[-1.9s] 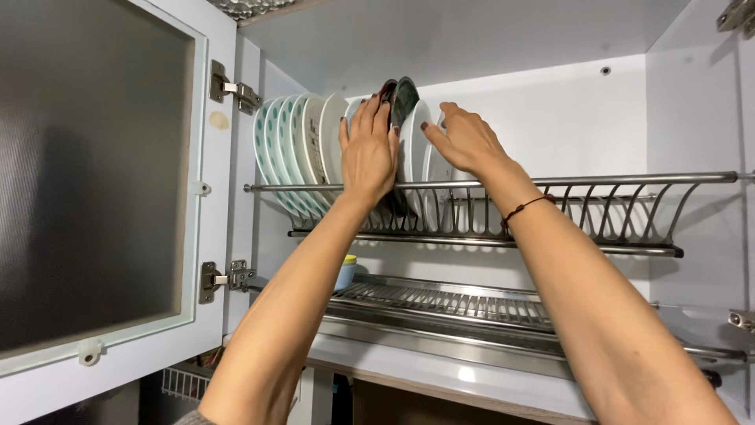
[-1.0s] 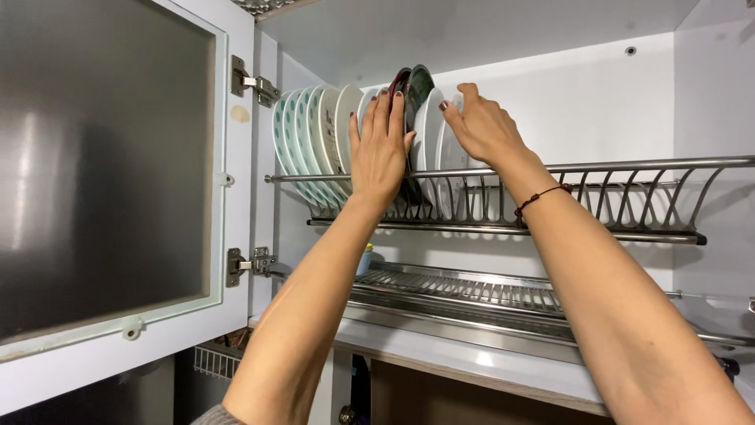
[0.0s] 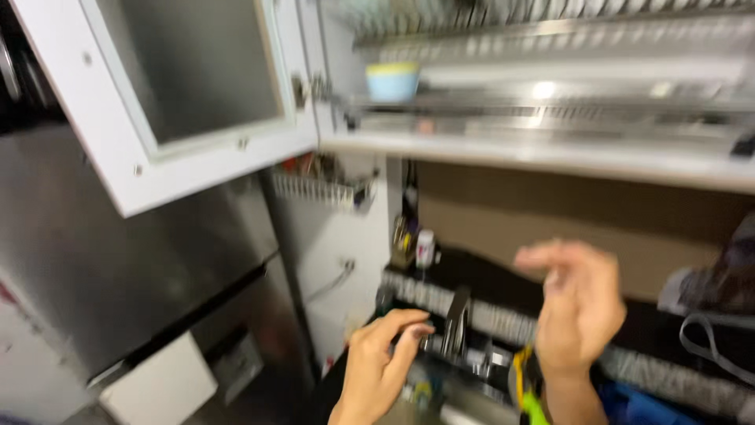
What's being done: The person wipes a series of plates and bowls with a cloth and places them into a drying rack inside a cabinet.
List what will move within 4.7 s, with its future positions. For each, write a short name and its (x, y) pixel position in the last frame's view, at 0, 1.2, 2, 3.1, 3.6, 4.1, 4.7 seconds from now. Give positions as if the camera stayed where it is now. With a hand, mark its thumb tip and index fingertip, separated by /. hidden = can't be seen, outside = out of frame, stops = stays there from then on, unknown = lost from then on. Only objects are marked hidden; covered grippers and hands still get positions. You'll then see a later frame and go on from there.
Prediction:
left hand: (417, 327)/(427, 320) outside outside outside outside outside outside
right hand: (555, 277)/(560, 254) outside outside outside outside outside outside

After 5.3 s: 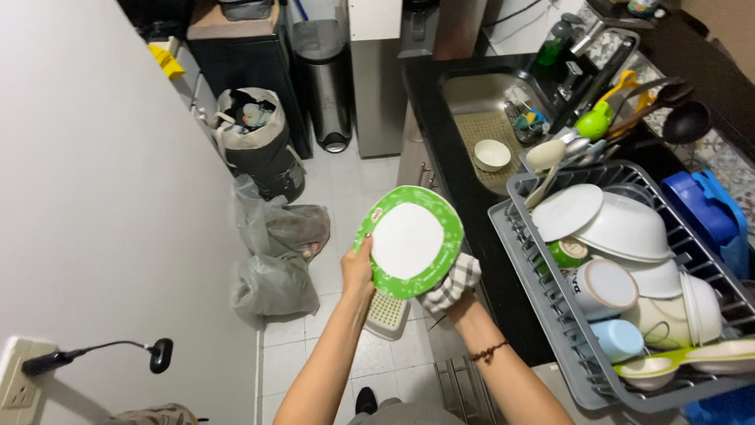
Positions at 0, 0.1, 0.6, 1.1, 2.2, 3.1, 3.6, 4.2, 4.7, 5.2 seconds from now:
green-rimmed plate: (408, 241) (404, 241) (407, 230) (425, 210) outside hidden hidden hidden hidden hidden
checkered dish cloth: (452, 283) (455, 289) (537, 189) (553, 208) stops
left hand: (372, 235)/(372, 240) (369, 236)/(369, 241) (351, 226)/(369, 231) (372, 200)/(388, 205) outside unknown
right hand: (499, 233)/(504, 224) (509, 229)/(516, 222) (541, 212)/(562, 183) (469, 216)/(463, 209) outside unknown

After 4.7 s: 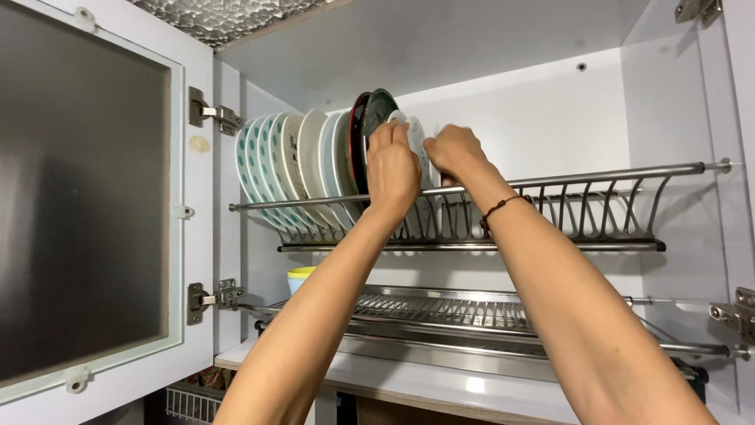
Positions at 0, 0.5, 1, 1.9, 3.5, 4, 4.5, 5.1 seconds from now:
green-rimmed plate: (434, 177) (435, 173) (433, 192) (460, 219) (460, 219) hidden hidden hidden
left hand: (403, 152)/(405, 126) (412, 145)/(412, 127) (410, 167)/(405, 145) (410, 268)/(399, 206) unknown
right hand: (426, 144)/(440, 148) (438, 131)/(444, 135) (424, 115)/(441, 146) (452, 128)/(451, 138) outside unknown

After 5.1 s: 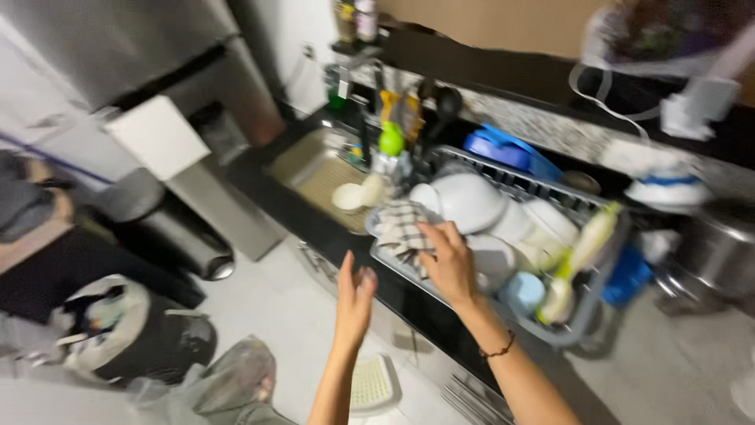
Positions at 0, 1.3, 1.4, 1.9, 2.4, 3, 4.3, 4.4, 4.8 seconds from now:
checkered dish cloth: (403, 229) (517, 242) (519, 242) (517, 235) (520, 233) (457, 239) (346, 254) (342, 234) (308, 200)
white plate with green dots: (425, 198) (416, 199) (415, 196) (402, 192) (400, 179) (398, 248) (284, 276) (284, 262) (236, 240)
white saucer with black stripes: hidden hidden hidden hidden hidden (393, 256) (293, 288) (292, 275) (254, 259)
left hand: (371, 274)/(357, 256) (418, 216)/(411, 214) (414, 210)/(412, 212) (402, 211)/(401, 212) (389, 200)/(389, 199) (365, 282)/(356, 264) (253, 301)/(256, 305) (254, 289)/(265, 291) (218, 264)/(232, 260)
right hand: (423, 255)/(420, 226) (525, 246)/(518, 216) (526, 243)/(520, 214) (524, 230)/(526, 198) (530, 230)/(536, 199) (461, 236)/(462, 212) (335, 263)/(341, 247) (337, 249)/(344, 233) (298, 184)/(309, 188)

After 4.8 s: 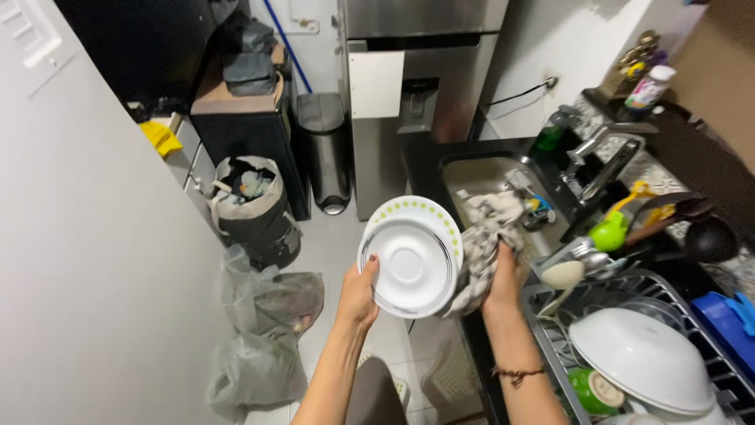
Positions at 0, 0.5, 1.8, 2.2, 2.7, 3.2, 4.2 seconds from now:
checkered dish cloth: (487, 246) (466, 223) hidden hidden hidden hidden hidden
white plate with green dots: (412, 246) (407, 198) outside hidden hidden outside outside
white saucer with black stripes: (407, 266) (402, 204) outside outside outside outside outside
left hand: (378, 249)/(387, 251) (381, 191)/(386, 197) outside outside outside outside outside
right hand: (495, 229)/(495, 233) (448, 242)/(463, 214) outside unknown

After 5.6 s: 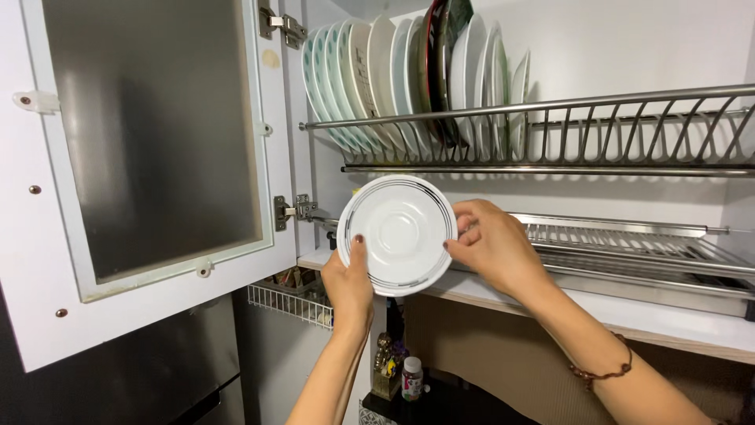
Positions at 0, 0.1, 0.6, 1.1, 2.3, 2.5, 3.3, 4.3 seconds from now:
white saucer with black stripes: (398, 235) (405, 238) (512, 135) (508, 226) (548, 87) (550, 82) (537, 105) (533, 126)
white saucer with black stripes: hidden (347, 238) (403, 253) (440, 221) outside outside outside outside
left hand: (360, 235)/(367, 247) (365, 234)/(368, 251) (362, 238)/(370, 235) (403, 202)/(414, 201) outside/(449, 3) (451, 3)/(461, 9) outside outside
right hand: (447, 248)/(454, 216) (445, 246)/(455, 225) (565, 143)/(593, 124) (491, 205)/(485, 176) (548, 58)/(570, 48) (545, 55)/(572, 43) (530, 81)/(551, 69) (528, 54)/outside

